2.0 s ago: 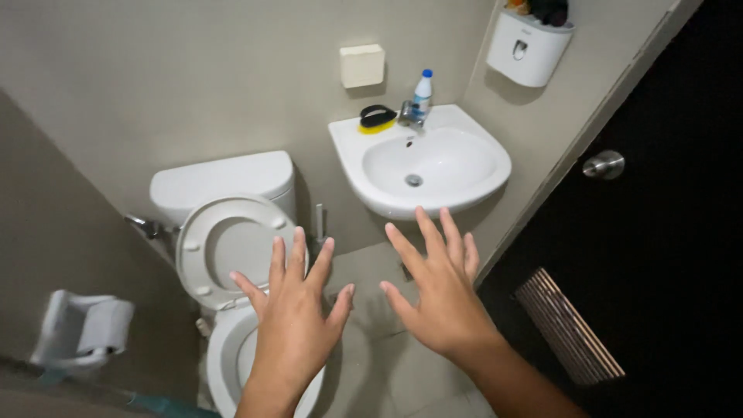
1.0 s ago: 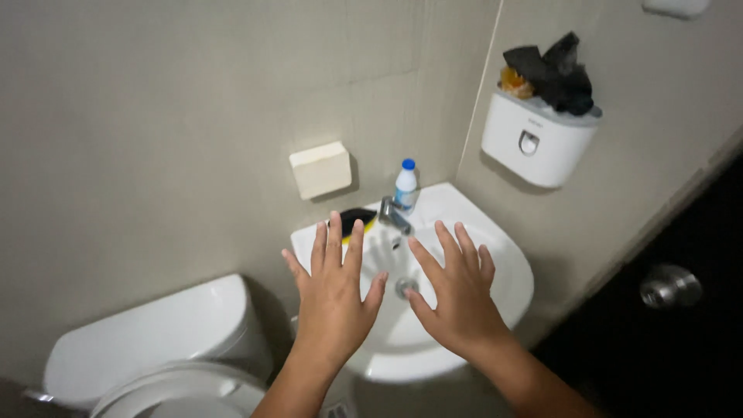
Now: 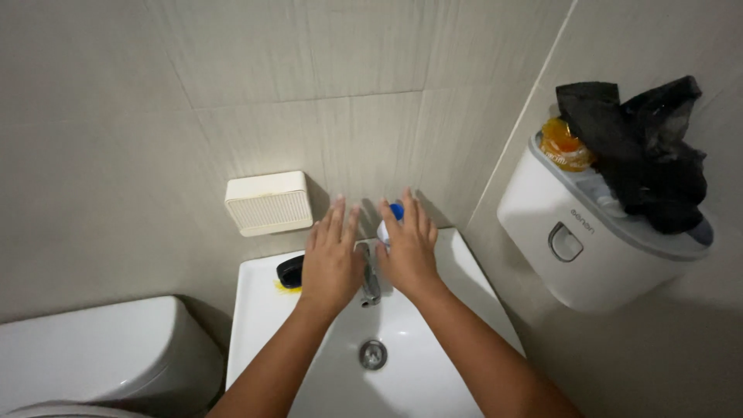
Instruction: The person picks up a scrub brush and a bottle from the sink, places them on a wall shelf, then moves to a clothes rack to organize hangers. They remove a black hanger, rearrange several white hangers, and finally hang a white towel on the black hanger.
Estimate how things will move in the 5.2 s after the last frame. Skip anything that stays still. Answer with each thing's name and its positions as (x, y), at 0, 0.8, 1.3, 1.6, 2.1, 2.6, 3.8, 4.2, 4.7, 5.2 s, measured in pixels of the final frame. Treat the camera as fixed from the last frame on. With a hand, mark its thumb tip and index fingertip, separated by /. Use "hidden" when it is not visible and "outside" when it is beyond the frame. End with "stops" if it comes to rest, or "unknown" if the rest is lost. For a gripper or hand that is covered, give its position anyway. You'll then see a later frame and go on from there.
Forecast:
black scrub brush with yellow bristles: (293, 273) (308, 273) (183, 372) outside outside hidden hidden hidden hidden hidden
white bottle with blue cap: (389, 225) (370, 237) (269, 287) outside outside hidden hidden hidden hidden hidden
left hand: (356, 253)/(354, 207) (297, 283)/(289, 257) (176, 372)/(156, 353) outside outside unknown
right hand: (380, 246)/(382, 201) (367, 241)/(362, 213) (250, 275)/(256, 246) outside outside unknown

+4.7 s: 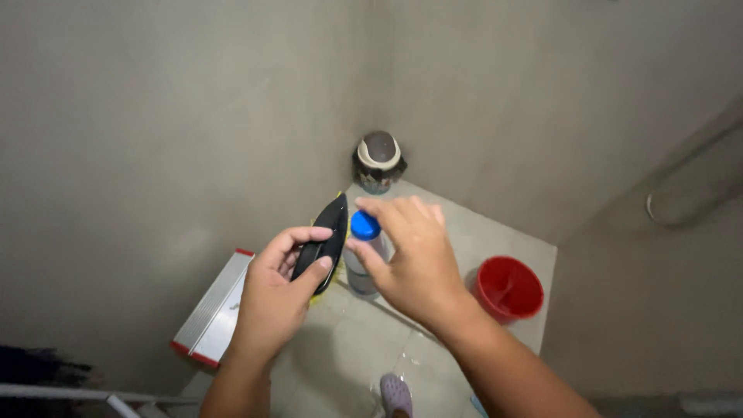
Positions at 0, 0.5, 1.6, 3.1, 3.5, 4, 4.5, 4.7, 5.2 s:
black scrub brush with yellow bristles: (326, 244) (270, 180) (111, 60) outside outside outside outside outside outside
white bottle with blue cap: (363, 254) (327, 187) (178, 52) outside outside outside outside outside outside
left hand: (329, 263)/(326, 235) (276, 193)/(266, 166) (88, 46)/(82, 56) outside outside outside outside outside outside
right hand: (352, 247)/(361, 204) (312, 178)/(315, 137) (155, 18)/outside outside outside outside outside outside outside

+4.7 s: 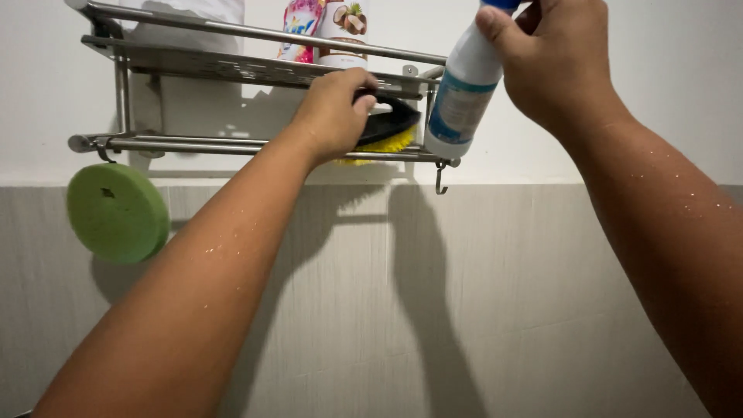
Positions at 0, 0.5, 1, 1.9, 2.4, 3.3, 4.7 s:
black scrub brush with yellow bristles: (376, 125) (388, 51) outside (400, 12) (395, 39) hidden (410, 51)
white bottle with blue cap: (468, 81) (475, 24) outside outside outside outside (440, 14)
left hand: (371, 98)/(374, 88) (370, 15)/outside outside outside (375, 8)/outside (400, 49)/(391, 30) (414, 72)/(393, 3)
right hand: (481, 11)/(490, 5) outside unknown

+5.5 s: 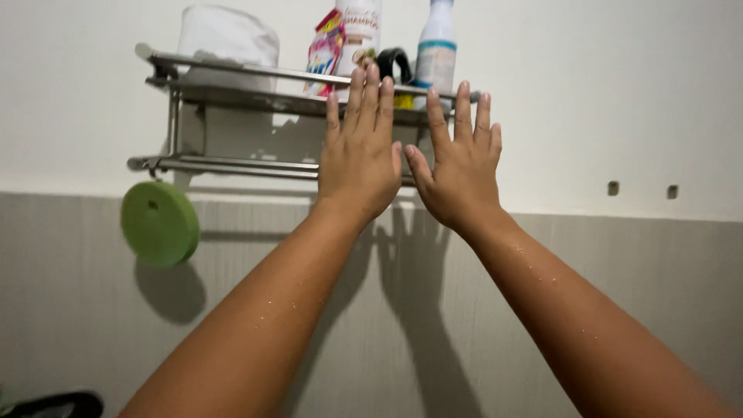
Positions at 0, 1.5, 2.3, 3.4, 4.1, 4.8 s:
left hand: (398, 145)/(385, 79) outside/(80, 293) unknown
right hand: (408, 150)/(431, 93) outside/(257, 291) unknown

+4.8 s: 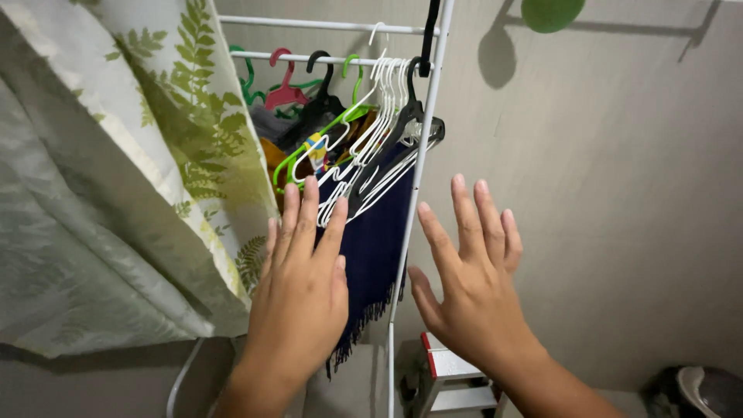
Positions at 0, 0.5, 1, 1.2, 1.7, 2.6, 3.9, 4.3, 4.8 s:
white cloth with green leaf print: (139, 174) (139, 174) (139, 174) (120, 162) (178, 186) (140, 195) (86, 136) stops
bunch of white hangers: (371, 145) (371, 145) (371, 145) (371, 145) (371, 145) (371, 145) (371, 145) (371, 145) (424, 167)
lime green hanger: (325, 135) (325, 135) (325, 135) (325, 135) (325, 135) (325, 135) (325, 135) (325, 135) (383, 132)
left hand: (341, 259)/(340, 197) (266, 266)/(251, 194) (167, 217)/(162, 133) (187, 127)/(184, 42) outside outside (315, 151)/(302, 120) (342, 126)/(328, 98) (334, 110)/(327, 86)
right hand: (414, 272)/(423, 207) (308, 274)/(302, 203) (182, 224)/(150, 138) (208, 160)/(162, 60) (195, 64)/outside (131, 62)/outside (405, 122)/(386, 73) (397, 145)/(379, 99) (422, 142)/(399, 102)

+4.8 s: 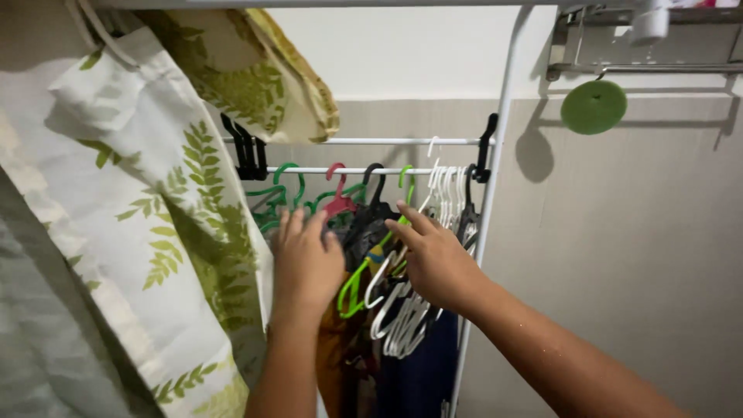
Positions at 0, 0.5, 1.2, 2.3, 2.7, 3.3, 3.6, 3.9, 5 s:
white cloth with green leaf print: (139, 244) (62, 251) (114, 259) (114, 259) (114, 259) (114, 259) (114, 259) (114, 259) (29, 261)
black hanger with white logo: (469, 218) (469, 218) (469, 218) (449, 231) (465, 250) (517, 202) (496, 172) (466, 140) (201, 194)
bunch of white hangers: (424, 284) (391, 276) (383, 288) (411, 269) (430, 267) (431, 265) (416, 269) (390, 261) (390, 261)
lime green hanger: (377, 250) (345, 253) (341, 268) (362, 261) (362, 261) (362, 261) (385, 211) (378, 221) (378, 221)
gray garment on pink hanger: (242, 273) (242, 273) (309, 255) (282, 267) stops
left hand: (329, 236)/(321, 214) (202, 271)/(216, 241) (298, 274)/(298, 264) (401, 283)/(403, 254) (426, 286)/(420, 256) (431, 265)/(422, 245) (394, 249)/(396, 223) (338, 238)/(329, 184) (184, 214)/(124, 164)
right hand: (417, 257)/(390, 223) (412, 266)/(378, 252) (396, 276)/(373, 255) (445, 246)/(457, 231) (464, 267)/(474, 239) (572, 288)/(545, 234) (593, 300)/(568, 206) (500, 278)/(501, 207) (291, 259)/(285, 236)

